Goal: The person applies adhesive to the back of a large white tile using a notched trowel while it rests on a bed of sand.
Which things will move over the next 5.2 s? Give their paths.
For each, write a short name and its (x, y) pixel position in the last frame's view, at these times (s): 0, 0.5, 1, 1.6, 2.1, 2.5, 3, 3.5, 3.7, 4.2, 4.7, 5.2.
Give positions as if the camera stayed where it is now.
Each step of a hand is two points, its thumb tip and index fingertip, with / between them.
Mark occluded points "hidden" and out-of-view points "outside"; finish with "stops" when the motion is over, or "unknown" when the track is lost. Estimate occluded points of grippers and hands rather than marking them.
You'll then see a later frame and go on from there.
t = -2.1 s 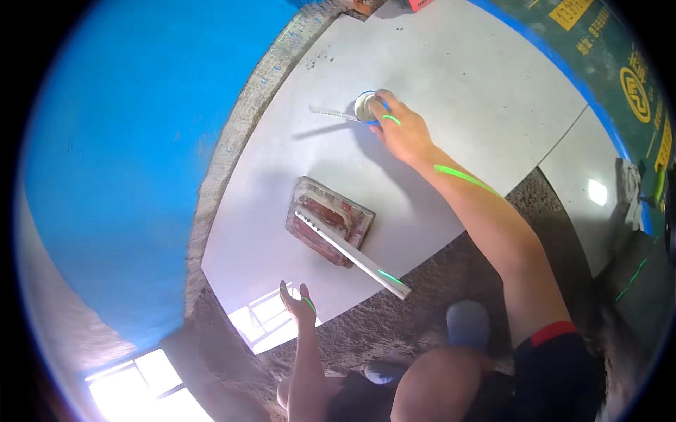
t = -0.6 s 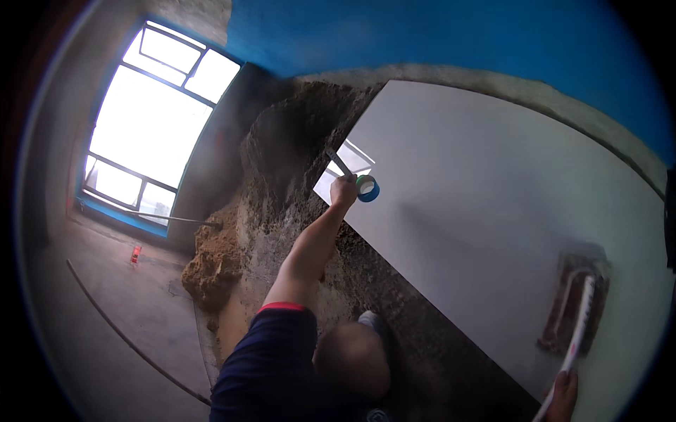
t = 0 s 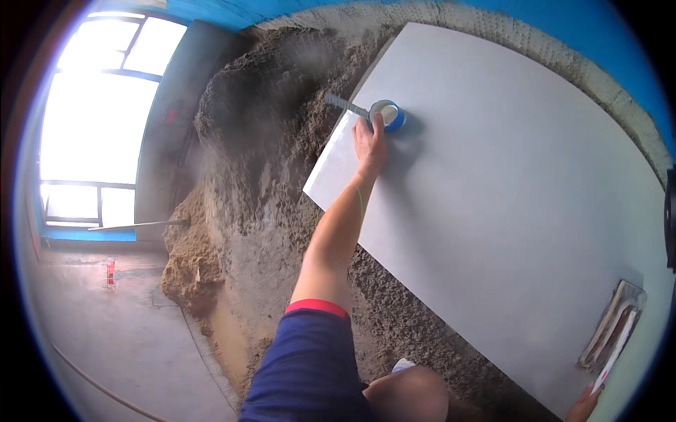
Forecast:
rubber tile beater with white handle: (615, 327) (607, 291) (608, 289) hidden hidden (593, 257) (522, 242) (485, 187) (490, 189) outside (421, 1) (438, 39)
left hand: (383, 116)/(368, 114) (404, 129)/(362, 111) (404, 160)/(371, 143) (420, 222)/(389, 203) (418, 221)/(388, 202) (421, 219)/(390, 201) (431, 217)/(401, 197) (423, 219)/(398, 199) (423, 215)/(396, 199) (412, 187)/(380, 184) (407, 192)/(376, 187) unknown
right hand: (591, 385)/(596, 385) (591, 362)/(599, 357) (593, 347)/(600, 345) unknown

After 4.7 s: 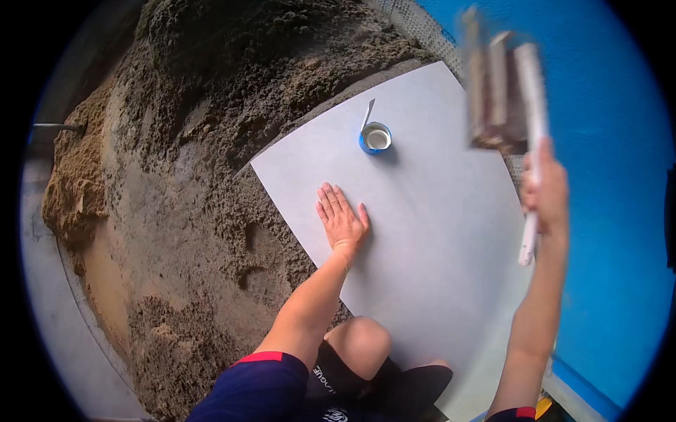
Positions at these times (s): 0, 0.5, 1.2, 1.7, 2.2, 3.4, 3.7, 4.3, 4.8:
rubber tile beater with white handle: (502, 90) (476, 111) (433, 230) (438, 162) (329, 192) (406, 226) (441, 266) (473, 211) (550, 110)
right hand: (542, 146)/(525, 173) (513, 141)/(501, 169) (446, 256)/(440, 274) (468, 280)/(457, 283) (372, 203)/(383, 234) (424, 259)/(428, 278) (450, 293)/(437, 310) (491, 252)/(479, 261) (538, 186)/(518, 196)

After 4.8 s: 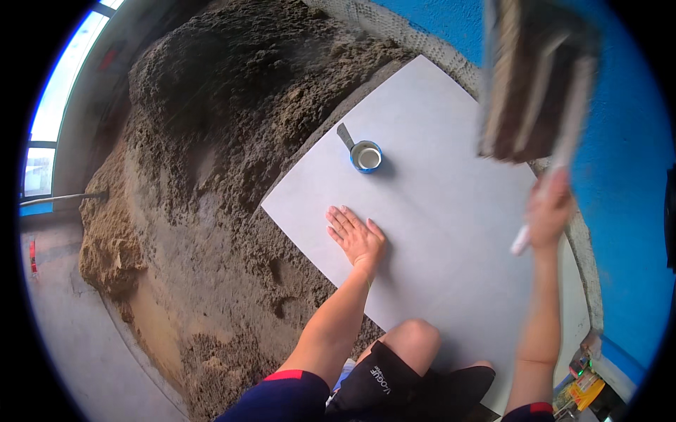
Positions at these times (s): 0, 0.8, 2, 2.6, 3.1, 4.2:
rubber tile beater with white handle: (537, 79) (538, 249) (522, 337) (509, 336) (566, 300) (551, 348)
right hand: (544, 169)/(526, 184) (545, 270)/(532, 288) (517, 355)/(504, 361) (510, 361)/(503, 366) (553, 337)/(543, 341) (529, 380)/(517, 378)

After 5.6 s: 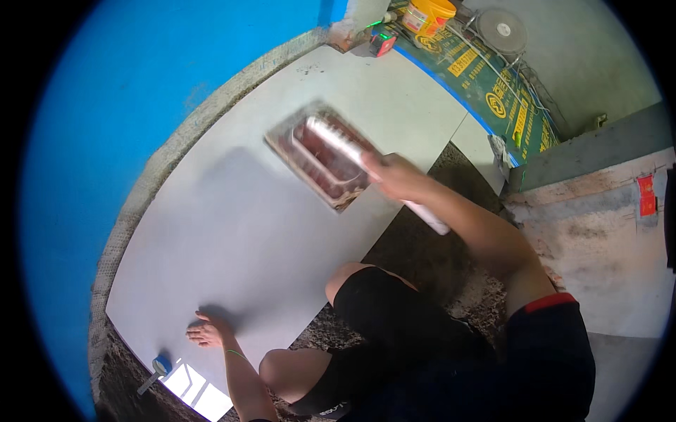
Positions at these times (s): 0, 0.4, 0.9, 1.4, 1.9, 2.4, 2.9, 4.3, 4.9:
rubber tile beater with white handle: (325, 155) (360, 172) (334, 171) (327, 186) (421, 111) (376, 117) (354, 130) (320, 215) (274, 245)
left hand: (196, 310)/(185, 330) (199, 305)/(187, 324) (200, 306)/(186, 322) (270, 247)/(249, 260) (269, 246)/(245, 262) (266, 246)/(242, 261) (262, 245)/(237, 260) (248, 326)/(238, 347) (221, 318)/(199, 325)
right hand: (367, 159)/(376, 184) (366, 178)/(373, 188) (360, 179)/(370, 195) (350, 205)/(361, 226) (438, 184)/(436, 198) (437, 185)/(432, 200) (429, 186)/(421, 202) (355, 218)/(374, 219) (300, 247)/(325, 241)

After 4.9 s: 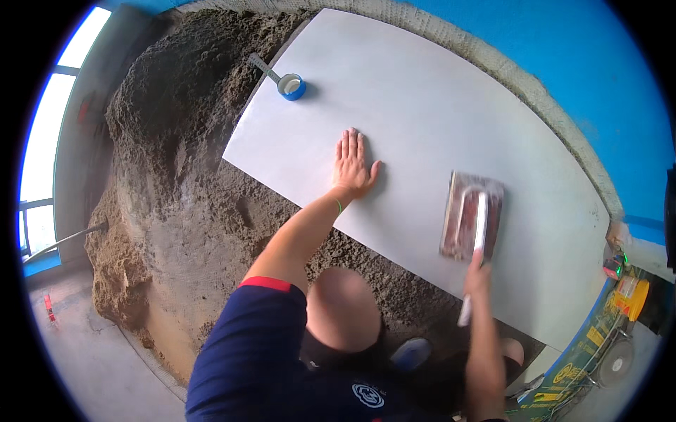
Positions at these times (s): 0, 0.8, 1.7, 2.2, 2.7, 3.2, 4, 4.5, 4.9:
rubber tile beater with white handle: (473, 218) (433, 173) (349, 130) (339, 150) (338, 137) outside outside (392, 101) (472, 139)
left hand: (377, 164)/(359, 137) (321, 162)/(297, 145) (299, 163)/(271, 159) (287, 170)/(263, 169) (288, 171)/(268, 166) (286, 171)/(265, 170) (283, 179)/(260, 177) (282, 174)/(258, 173) (309, 89)/(275, 88)
right hand: (483, 249)/(482, 266) (449, 201)/(453, 226) (382, 130)/(395, 158) (356, 151)/(374, 167) (371, 147)/(391, 158) outside/(399, 22) outside (408, 107)/(423, 126) (487, 159)/(490, 183)

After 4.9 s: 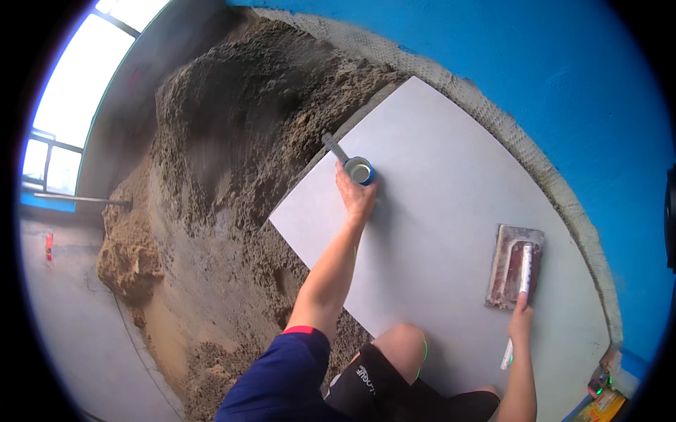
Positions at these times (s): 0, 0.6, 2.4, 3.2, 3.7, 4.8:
blue cup gauge with metal ruler: (360, 172) (416, 93) (305, 229) (301, 232) (305, 231) (313, 229)
rubber tile beater with white handle: (517, 268) (514, 275) (425, 269) (335, 192) (344, 203) (368, 215)
left hand: (377, 176)/(341, 162) (430, 101)/(395, 85) (330, 233)/(296, 223) (329, 240)/(294, 228) (335, 237)/(298, 225) (342, 243)/(307, 230)
right hand: (522, 295)/(517, 311) (520, 303)/(513, 323) (447, 301)/(456, 305) (378, 199)/(389, 227) (371, 199)/(387, 224) (387, 226)/(407, 239)

